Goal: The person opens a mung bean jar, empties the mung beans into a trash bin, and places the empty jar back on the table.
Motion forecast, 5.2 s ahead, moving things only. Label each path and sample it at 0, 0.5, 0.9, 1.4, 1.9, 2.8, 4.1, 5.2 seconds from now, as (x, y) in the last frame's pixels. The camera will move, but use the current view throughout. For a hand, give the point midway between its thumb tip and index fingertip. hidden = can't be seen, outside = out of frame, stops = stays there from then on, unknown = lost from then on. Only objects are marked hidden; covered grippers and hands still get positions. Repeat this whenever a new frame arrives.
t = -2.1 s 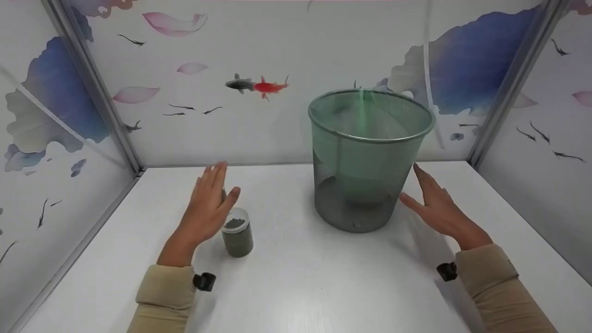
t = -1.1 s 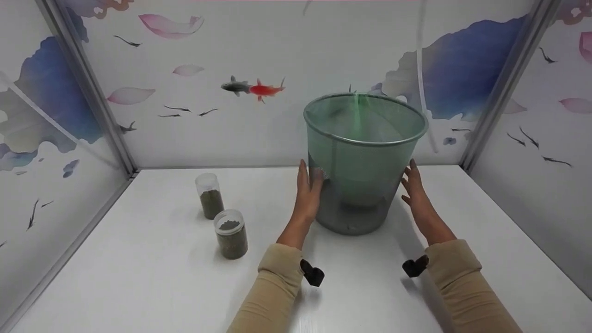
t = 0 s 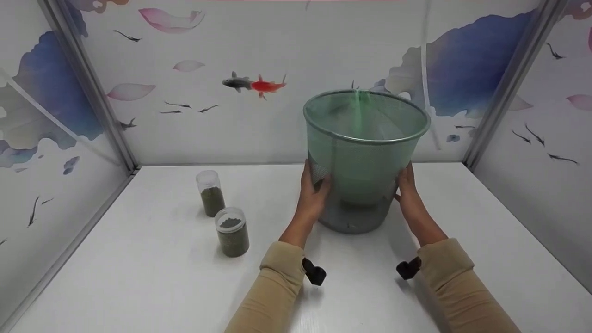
mesh trash bin with green liner: (360, 162) (347, 162) (337, 164) (325, 167) (324, 173) (324, 178) stops
left hand: (320, 167) (306, 169) (295, 171) (284, 176) (282, 183) (281, 190) (228, 205) (250, 230)

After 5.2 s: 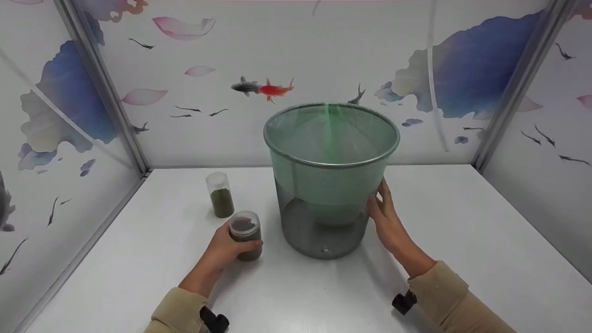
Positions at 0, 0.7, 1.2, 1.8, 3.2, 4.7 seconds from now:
clear jar of mung beans: (247, 240) (285, 263) (314, 273) (321, 278) stops
clear plastic jar lid: (244, 223) (284, 243) (314, 255) (323, 259) stops
left hand: (259, 231) (299, 252) (329, 266) (336, 270) stops
right hand: (378, 184) (378, 184) (378, 184) (379, 184) (319, 256) (312, 261)

